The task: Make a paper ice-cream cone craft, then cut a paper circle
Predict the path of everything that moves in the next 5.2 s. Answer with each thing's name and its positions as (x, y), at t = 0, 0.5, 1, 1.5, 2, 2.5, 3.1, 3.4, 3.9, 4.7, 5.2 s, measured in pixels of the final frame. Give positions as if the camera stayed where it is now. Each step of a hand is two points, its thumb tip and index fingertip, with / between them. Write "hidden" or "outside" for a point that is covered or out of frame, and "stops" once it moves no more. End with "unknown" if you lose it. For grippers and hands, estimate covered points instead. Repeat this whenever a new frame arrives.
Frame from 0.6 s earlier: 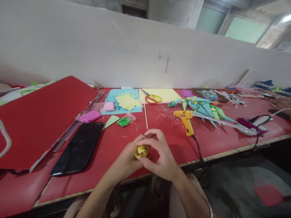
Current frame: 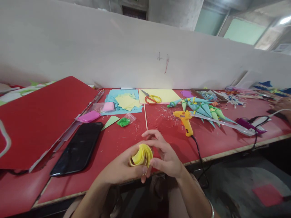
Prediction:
yellow paper swirl: (142, 156) (143, 155) (148, 141) (146, 138) (145, 140) (146, 143) (146, 146) (145, 146) (143, 148) (139, 145) (141, 143)
left hand: (150, 167)/(150, 159) (144, 163)/(149, 160) (137, 137)/(146, 138) (146, 142)/(146, 130) (144, 144)/(144, 134) (142, 145)/(144, 136) (141, 140)/(145, 141) (142, 138)/(150, 139) (140, 138)/(145, 141) (140, 134)/(142, 139) (140, 133)/(143, 135)
right hand: (149, 164)/(140, 146) (142, 173)/(137, 153) (148, 146)/(145, 139) (148, 144)/(142, 133) (144, 149)/(143, 136) (145, 149)/(144, 140) (140, 154)/(142, 138) (142, 151)/(140, 138) (141, 153)/(141, 135) (135, 153)/(136, 137) (142, 148)/(139, 138)

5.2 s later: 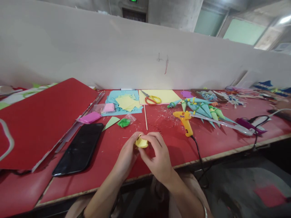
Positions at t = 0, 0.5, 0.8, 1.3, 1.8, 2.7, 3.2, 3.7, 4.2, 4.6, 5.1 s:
yellow paper swirl: (141, 143) (143, 141) (142, 139) (144, 139) (148, 145) (144, 146) (146, 146) (142, 148) stops
left hand: (140, 134)/(143, 136) (140, 134)/(144, 132) (147, 138)/(148, 134) (150, 142)/(151, 131) (144, 140)/(146, 138) (145, 147)/(148, 138) (142, 144)/(145, 141) (147, 152)/(149, 140) (148, 150)/(149, 144) (149, 154)/(152, 140) (149, 151)/(153, 140)
right hand: (143, 148)/(139, 139) (151, 141)/(149, 135) (154, 138)/(153, 132) (150, 140)/(148, 138) (153, 140)/(150, 140) (153, 142)/(145, 143) (153, 141)/(146, 142) (151, 145)/(141, 141) (148, 146)/(141, 144) (150, 144)/(144, 144) (149, 146)/(145, 147)

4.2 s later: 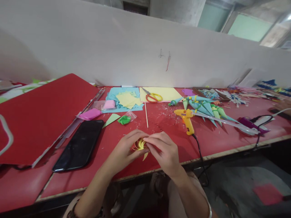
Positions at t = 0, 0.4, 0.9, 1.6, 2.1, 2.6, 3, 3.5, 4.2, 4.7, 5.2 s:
yellow paper swirl: (141, 145) (141, 145) (141, 145) (147, 138) (147, 139) (145, 142) (144, 146) (137, 142) (138, 150) (143, 152) (146, 145)
left hand: (149, 148)/(150, 142) (149, 152)/(152, 138) (149, 148)/(153, 138) (147, 143)/(149, 131) (148, 148)/(151, 129) (150, 150)/(151, 128) (151, 147)/(153, 134) (147, 142)/(145, 141) (151, 148)/(146, 130) (144, 152)/(146, 124) (148, 149)/(148, 127)
right hand: (148, 144)/(142, 141) (150, 142)/(144, 141) (149, 144)/(146, 144) (154, 140)/(152, 143) (153, 140)/(152, 142) (152, 142)/(149, 142) (152, 148)/(145, 144) (158, 138)/(152, 135) (142, 159)/(136, 140) (139, 157)/(137, 153) (144, 147)/(143, 144)

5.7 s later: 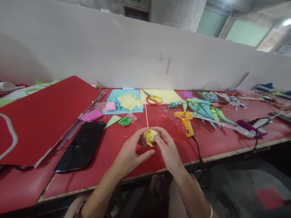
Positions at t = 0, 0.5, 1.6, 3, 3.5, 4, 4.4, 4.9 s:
yellow paper swirl: (151, 137) (148, 141) (156, 139) stops
light green paper cone: (113, 121) (113, 121) (113, 121) (113, 121) (113, 121) (115, 118) (117, 115) (125, 114)
left hand: (152, 149)/(150, 131) (149, 145)/(150, 135) (140, 135)/(139, 130) (122, 131)/(123, 130) (116, 120)/(108, 119) unknown
right hand: (155, 136)/(152, 130) (151, 142)/(149, 133) (157, 134)/(154, 130) unknown

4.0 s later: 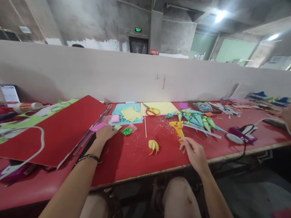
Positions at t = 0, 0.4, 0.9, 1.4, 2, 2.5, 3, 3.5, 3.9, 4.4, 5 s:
light green paper cone: (120, 128) (122, 126) (127, 123) (127, 129) (118, 129) (121, 130) (124, 132) (126, 133) (127, 133) stops
yellow hot glue gun: (178, 128) (179, 128) (179, 128) (178, 125) (161, 122) (152, 131) (152, 133) (152, 134) (153, 134) (154, 133) (155, 132)
right hand: (183, 140)/(179, 141) (181, 139)/(183, 133) (180, 137)/(181, 131) (177, 130)/(178, 127) (153, 129)/(159, 128) (150, 137)/(152, 137) (152, 139)/(154, 138) (154, 140)/(156, 137) (155, 139)/(157, 136) (156, 139)/(158, 136) (158, 138)/(159, 135)

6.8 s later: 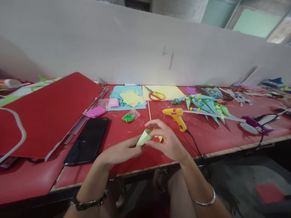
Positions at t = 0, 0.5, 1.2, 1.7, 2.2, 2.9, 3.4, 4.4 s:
light green paper cone: (145, 137) (146, 136) (147, 139) (145, 140) (147, 134) (152, 134) (151, 133) (137, 132)
left hand: (144, 150)/(150, 146) (145, 148)/(152, 142) (148, 152)/(148, 152) (152, 147)/(148, 150) (149, 136)/(146, 146) (151, 134)/(147, 147) (150, 134)/(149, 148) (138, 131)/(139, 128)
right hand: (146, 142)/(146, 142) (146, 144)/(146, 136) (157, 130)/(156, 132) (148, 142)/(148, 143) (151, 137)/(149, 141) (147, 140)/(147, 141) (151, 135)/(154, 140) (175, 124)/(178, 131)

